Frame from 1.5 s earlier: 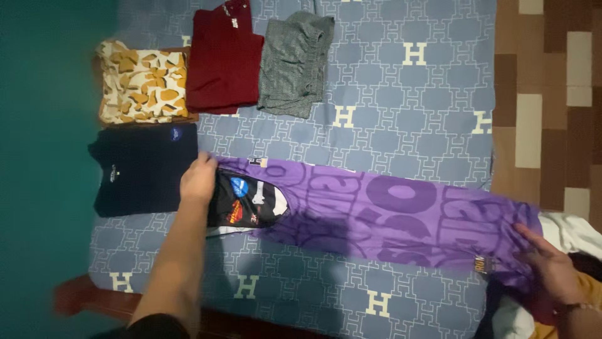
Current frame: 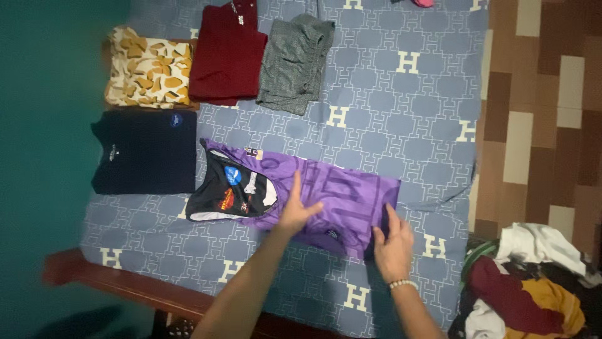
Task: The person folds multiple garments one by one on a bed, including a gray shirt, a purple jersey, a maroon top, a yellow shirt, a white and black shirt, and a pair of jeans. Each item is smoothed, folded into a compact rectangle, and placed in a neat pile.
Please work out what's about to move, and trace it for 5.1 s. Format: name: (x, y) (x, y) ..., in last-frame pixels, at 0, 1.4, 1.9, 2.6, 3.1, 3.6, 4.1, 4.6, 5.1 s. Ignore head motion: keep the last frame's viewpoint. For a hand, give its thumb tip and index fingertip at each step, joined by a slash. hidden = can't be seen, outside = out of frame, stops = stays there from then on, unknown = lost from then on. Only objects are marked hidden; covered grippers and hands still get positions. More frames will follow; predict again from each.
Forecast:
purple jersey: (301, 200) (319, 198) (305, 196) (295, 198) (328, 235) (345, 229) (221, 233) (155, 215) (141, 218)
left hand: (321, 205)/(302, 172) (294, 182)/(325, 193) (275, 186)/(273, 171) (291, 196)/(300, 203) (265, 206)/(296, 200) (306, 213)/(290, 187) (176, 217)/(176, 195) (115, 235)/(116, 235) (115, 189)/(122, 163)
right hand: (376, 228)/(389, 204) (316, 227)/(315, 182) (336, 213)/(356, 193) (322, 206)/(325, 197) (354, 270)/(346, 262) (360, 249)/(380, 224) (247, 233)/(258, 196) (198, 235)/(189, 198) (198, 231)/(187, 204)

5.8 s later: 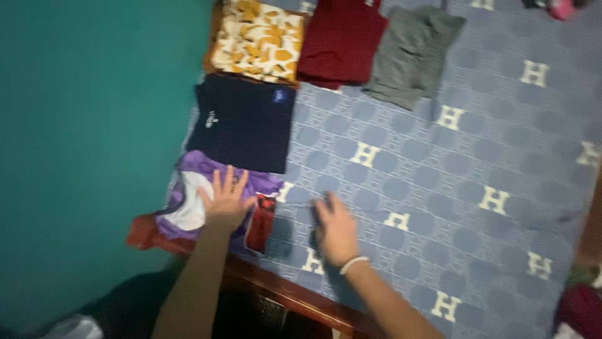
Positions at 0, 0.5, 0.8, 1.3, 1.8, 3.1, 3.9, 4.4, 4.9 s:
purple jersey: (221, 205) (242, 240) stops
maroon underwear: (581, 311) (581, 311) outside (564, 337) outside outside (562, 235) (553, 274) (578, 244)
left hand: (258, 200)/(246, 171) (366, 227)/(365, 189) (459, 270)/(474, 232) (561, 323)/(550, 304) outside outside (552, 267)/(552, 233) (512, 245)/(508, 234) (486, 214)/(498, 218)
right hand: (324, 228)/(317, 200) (524, 296)/(535, 280) outside outside outside outside outside outside outside

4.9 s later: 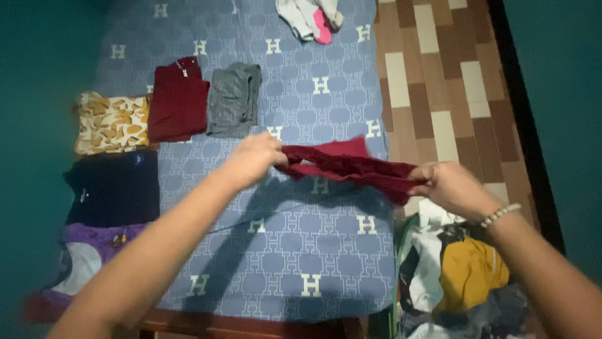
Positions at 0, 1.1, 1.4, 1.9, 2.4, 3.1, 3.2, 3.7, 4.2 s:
maroon underwear: (346, 168) (334, 213) (336, 221) (341, 216) (342, 209) (341, 203) (339, 201) (335, 201) (338, 192)
left hand: (271, 165)/(283, 166) (269, 240)/(270, 240) (277, 243)/(272, 243) (324, 252)/(331, 240) (328, 221)/(328, 218) (331, 180)/(325, 178) (327, 178)/(320, 165) (330, 215)/(328, 208) (325, 208)/(325, 199)
right hand: (409, 191)/(406, 188) (395, 254)/(398, 252) (392, 255)/(399, 256) (349, 254)/(342, 238) (342, 236)/(338, 221) (339, 227)/(335, 215) (339, 226)/(335, 216) (340, 214)/(341, 208) (339, 208)/(332, 195)

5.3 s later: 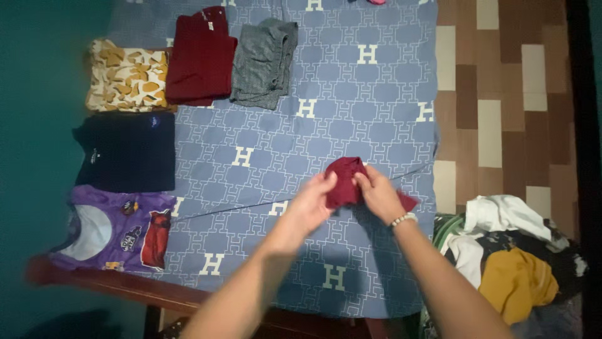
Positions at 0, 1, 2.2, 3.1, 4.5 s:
maroon underwear: (345, 183) (366, 192) (367, 211) (364, 211) (393, 215)
left hand: (332, 174)/(339, 172) (356, 261)/(376, 254) (356, 216)/(358, 195) (353, 214)/(362, 198) (375, 249)/(384, 212)
right hand: (358, 175)/(356, 176) (379, 170)/(363, 175) (375, 218)/(370, 188) (378, 234)/(389, 213) (413, 216)/(427, 217)

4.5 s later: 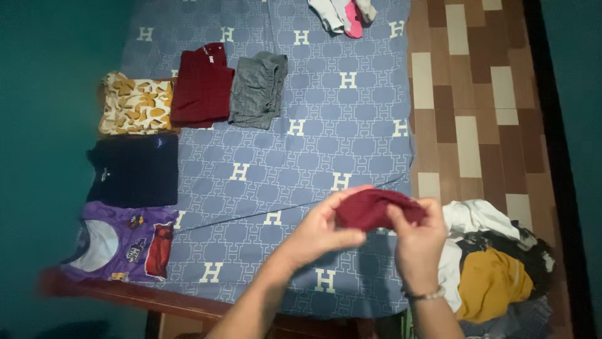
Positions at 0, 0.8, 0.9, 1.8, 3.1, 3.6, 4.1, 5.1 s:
maroon underwear: (376, 209) (347, 202) (347, 205) (304, 186) (315, 64) stops
mustard yellow shirt: (493, 282) (493, 282) (493, 282) (493, 282) (493, 282) (470, 271) (513, 299) (525, 254)
left hand: (359, 232)/(365, 199) (330, 193)/(321, 190) (332, 196)/(320, 193) (297, 153)/(287, 158) (315, 165)/(310, 157) (390, 228)/(388, 219) (468, 290)/(464, 267) (459, 170)/(423, 138)
right hand: (392, 206)/(403, 206) (357, 236)/(369, 217) (357, 244)/(372, 226) (311, 205)/(312, 165) (415, 213)/(427, 207) (452, 291)/(459, 291) (548, 304)/(549, 293) (546, 249)/(533, 244)

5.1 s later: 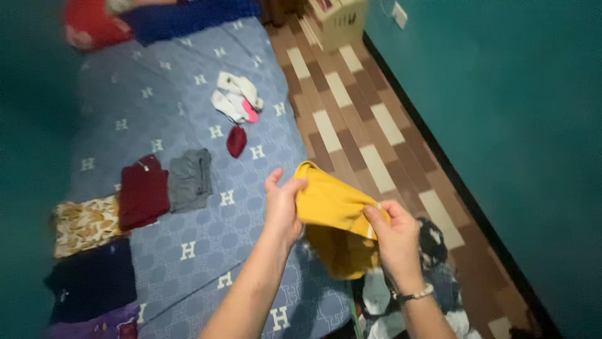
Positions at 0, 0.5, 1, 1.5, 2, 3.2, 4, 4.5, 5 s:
mustard yellow shirt: (339, 217) (308, 308) (263, 243) (242, 194) (197, 220) (178, 214) (142, 219) (137, 232) (179, 283)
left hand: (303, 182)/(285, 170) (318, 212)/(330, 185) (155, 112)/(171, 103) (52, 127)/(35, 123) (47, 162)/(39, 146) (7, 146)/(17, 134) outside outside (214, 194)/(170, 136)
right hand: (370, 212)/(366, 212) (295, 230)/(316, 167) (363, 233)/(355, 209) (394, 151)/(389, 137) (377, 122)/(365, 116) (360, 103)/(358, 81) (351, 141)/(313, 143) (318, 180)/(328, 178) (161, 144)/(151, 132)

